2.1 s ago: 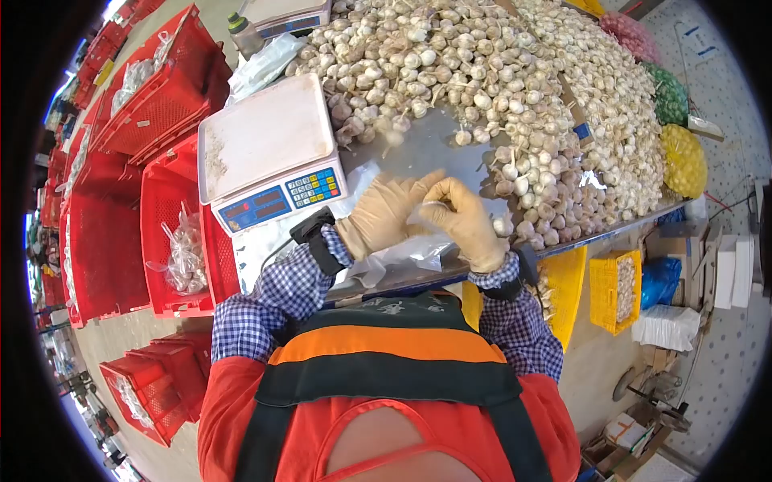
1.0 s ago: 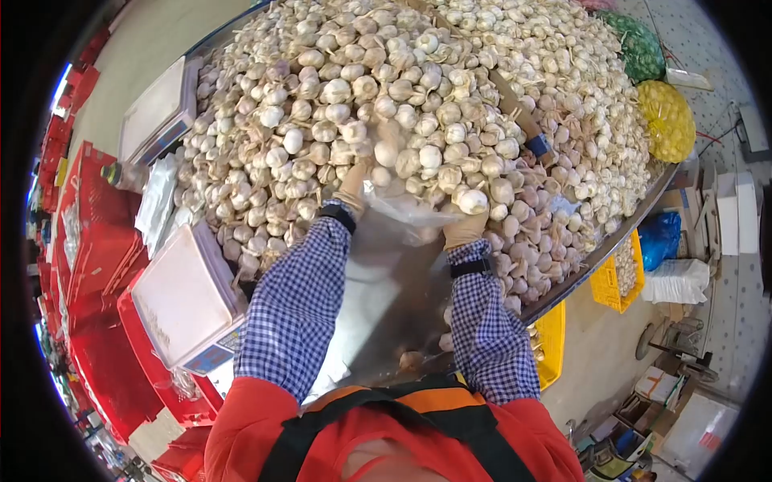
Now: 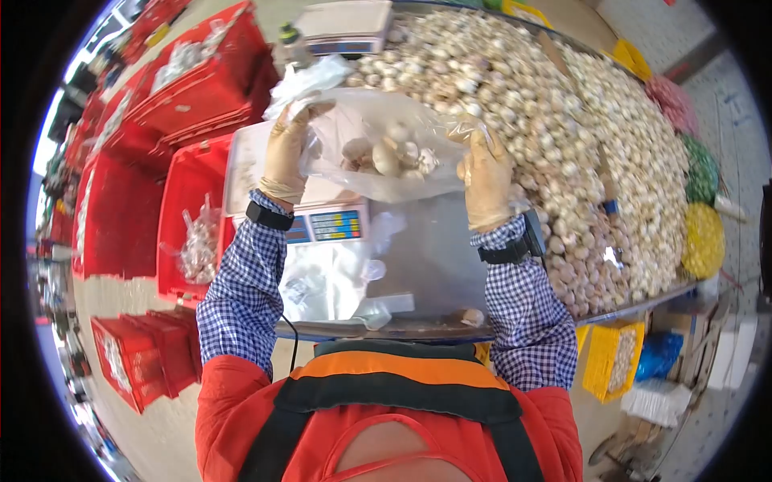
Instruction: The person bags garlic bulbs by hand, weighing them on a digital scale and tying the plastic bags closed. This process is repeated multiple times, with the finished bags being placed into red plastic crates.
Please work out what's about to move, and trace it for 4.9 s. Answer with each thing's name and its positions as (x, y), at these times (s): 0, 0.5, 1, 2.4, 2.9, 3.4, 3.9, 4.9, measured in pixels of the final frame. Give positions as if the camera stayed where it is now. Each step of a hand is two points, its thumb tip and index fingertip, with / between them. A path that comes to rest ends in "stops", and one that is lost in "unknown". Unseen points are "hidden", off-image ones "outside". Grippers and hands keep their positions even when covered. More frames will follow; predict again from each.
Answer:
clear plastic bag: (386, 147) (294, 163) (317, 155) (270, 153) (280, 142) (301, 158) (311, 166) (302, 180)
white garlic bulb: hidden (294, 187) (304, 195) (480, 213) stops
left hand: (308, 108)/(322, 99) (243, 170)/(251, 157) (239, 179)/(246, 170) (165, 135)/(182, 112) (180, 140)/(193, 108) (266, 118)/(279, 105) (256, 122)/(258, 117) (296, 169)/(300, 155)
right hand: (477, 133)/(465, 127) (293, 147)/(287, 125) (291, 211)/(283, 188) (330, 119)/(303, 109) (332, 104)/(321, 89) (267, 103)/(262, 92) (342, 172)/(339, 170) (265, 154)/(260, 135)

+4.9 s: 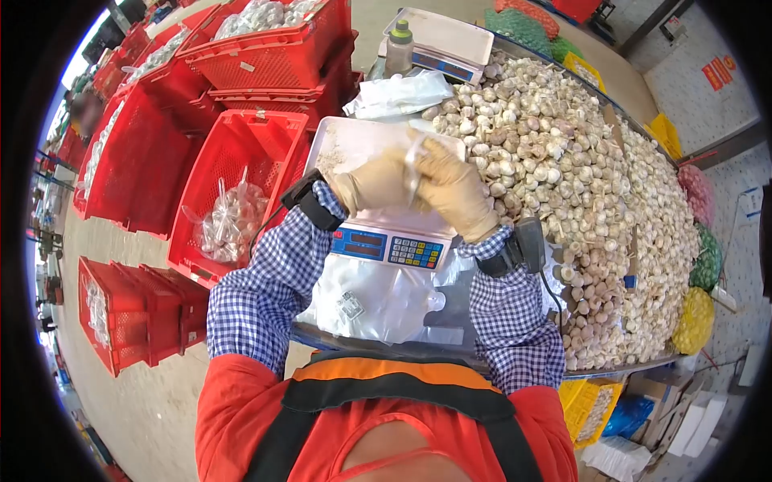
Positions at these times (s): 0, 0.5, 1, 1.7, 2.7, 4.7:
clear plastic bag: (398, 199) (381, 178) (227, 210) (228, 221) stops
clear plastic bag: hidden hidden (378, 303) (382, 304) (486, 305) (560, 245)
left hand: (424, 198)/(437, 186) (328, 87)/(357, 89) (227, 191)/(232, 180) (363, 301)/(361, 296) (433, 297)/(429, 293) (548, 231)/(556, 217)
right hand: (409, 174)/(404, 150) (443, 204)/(435, 187) (431, 302)/(430, 301) (404, 299)/(407, 298) (553, 314)/(547, 320) (571, 254)/(577, 237)

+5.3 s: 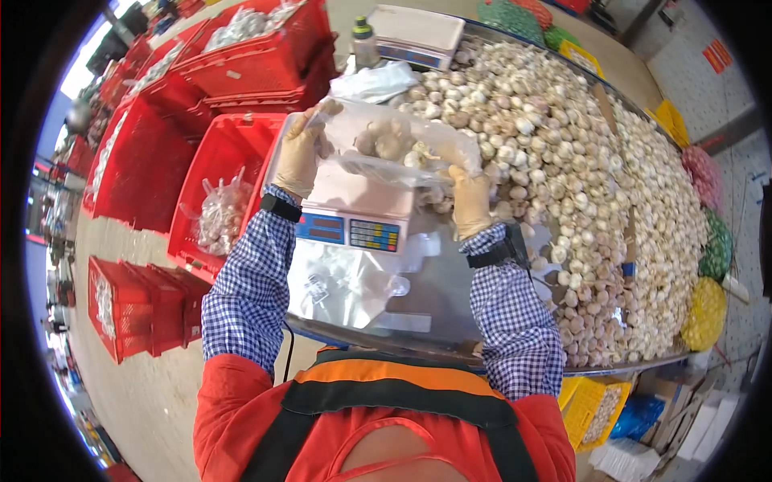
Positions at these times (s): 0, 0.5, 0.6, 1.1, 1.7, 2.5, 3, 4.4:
clear plastic bag: (396, 145) (324, 159) (311, 162) (346, 161) (327, 231) (360, 286) (356, 285) (222, 216)
left hand: (323, 127)/(334, 107) (280, 153)/(269, 131) (286, 135)/(261, 110) (267, 143)/(267, 136) (238, 190)/(266, 170) (313, 235)/(322, 234) (315, 244)/(325, 243) (334, 291)/(329, 285)
right hand: (453, 178)/(452, 165) (395, 178)/(410, 139) (349, 184)/(346, 147) (449, 141)/(444, 133) (425, 180)/(418, 163) (401, 311)/(392, 312) (369, 292)/(362, 283) (380, 281)/(385, 287)

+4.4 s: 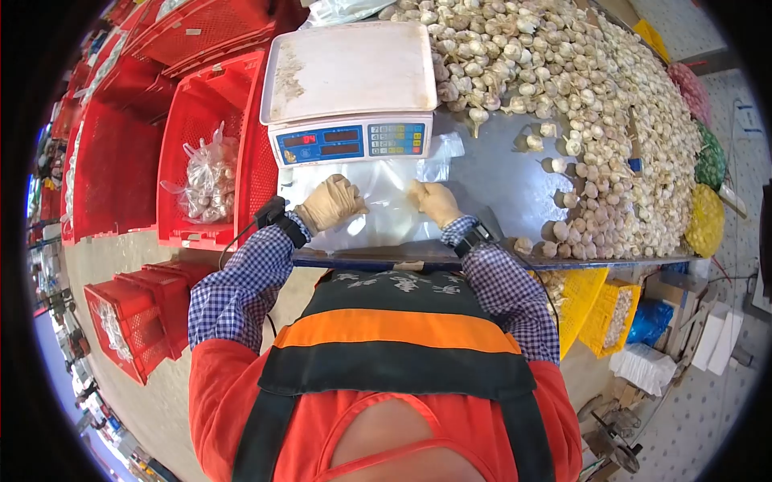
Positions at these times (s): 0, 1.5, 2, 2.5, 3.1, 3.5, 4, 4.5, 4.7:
clear plastic bag: (384, 205) (520, 194) (527, 111) (536, 109) (483, 39) (354, 67) (331, 57) (335, 45) (368, 129)
left hand: (361, 210)/(355, 204) (479, 166)/(482, 160) (490, 79)/(493, 79) (520, 98)/(523, 91) (398, 10)/outside (285, 73)/(286, 63) (303, 38)/(286, 21) (195, 33)/(226, 14) (203, 71)/(248, 41)
right hand: (409, 188)/(414, 196) (556, 205)/(556, 198) (554, 113)/(558, 105) (568, 97)/(554, 93) (551, 54)/(545, 37) (441, 65)/(438, 54) (390, 72)/(372, 44) (527, 10)/(521, 12) (532, 60)/(503, 65)

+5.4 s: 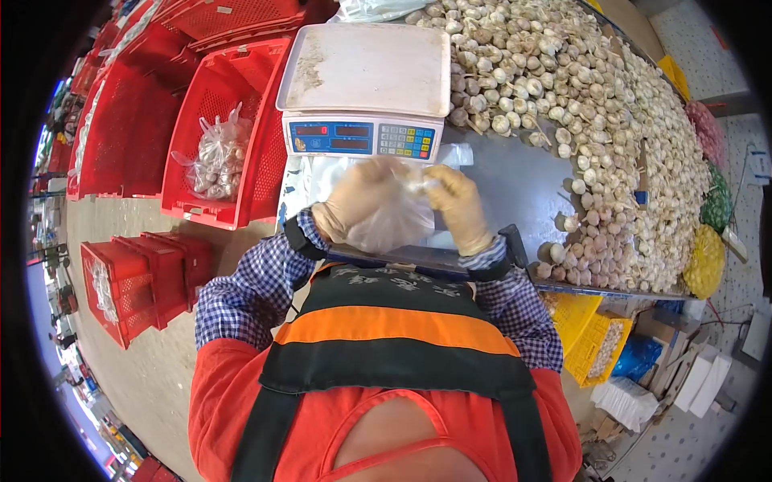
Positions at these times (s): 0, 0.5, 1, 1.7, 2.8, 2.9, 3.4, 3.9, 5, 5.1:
clear plastic bag: (392, 217) (389, 206) (381, 199) (219, 148) (213, 156) stops
clear plastic bag: hidden hidden hidden (363, 204) (394, 199) (388, 205) (374, 209) (462, 191) (535, 119) (535, 118)
left hand: (398, 185)/(404, 171) (334, 165)/(342, 150) (336, 141)/(357, 142) (217, 134)/(215, 125) (385, 191)/(375, 173) (373, 195)/(366, 179) (363, 173)/(357, 165) (396, 177)/(393, 159) (516, 90)/(517, 87) (514, 79)/(519, 80)
right hand: (426, 187)/(417, 182) (444, 220)/(435, 209) (404, 204)/(393, 207) (413, 200)/(416, 197) (436, 176)/(427, 182) (423, 183)/(415, 200) (388, 197)/(389, 200) (541, 196)/(535, 197) (562, 115)/(565, 109) (558, 116)/(564, 106)

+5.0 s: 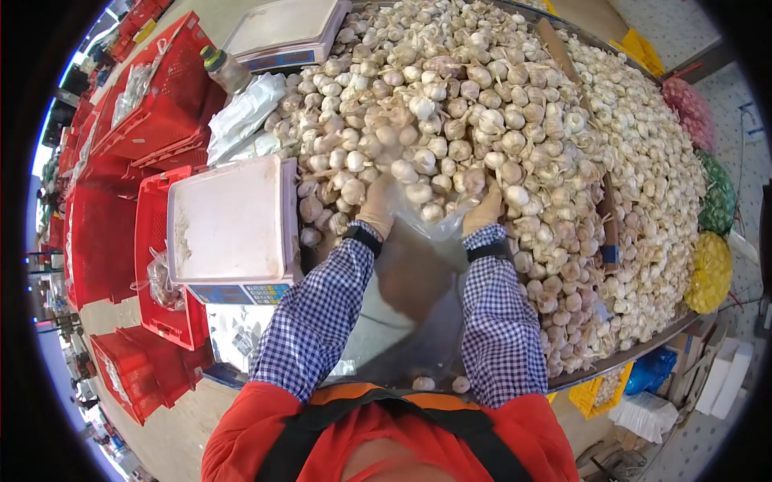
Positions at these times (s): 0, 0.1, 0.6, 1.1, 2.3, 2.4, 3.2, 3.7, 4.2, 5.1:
clear plastic bag: (428, 211) (432, 206) (433, 220) (427, 290) (413, 291) (413, 289) (413, 297) (411, 313) (409, 323) (201, 260)
left hand: (392, 184)/(396, 176) (392, 165)/(402, 161) (418, 195)/(421, 187) (390, 270)/(395, 261) (358, 286)/(362, 276) (361, 285)/(363, 274) (356, 296)/(357, 291) (364, 310)/(367, 309) (357, 317)/(366, 318) (117, 272)/(128, 247)
right hand: (472, 187)/(478, 175) (468, 189)/(478, 170) (468, 197)/(464, 181) (470, 294)/(478, 279) (430, 403)/(443, 391) (465, 433)/(477, 418) (494, 268)/(510, 250) (478, 233)/(480, 216) (475, 372)/(478, 345) (267, 259)/(258, 214)

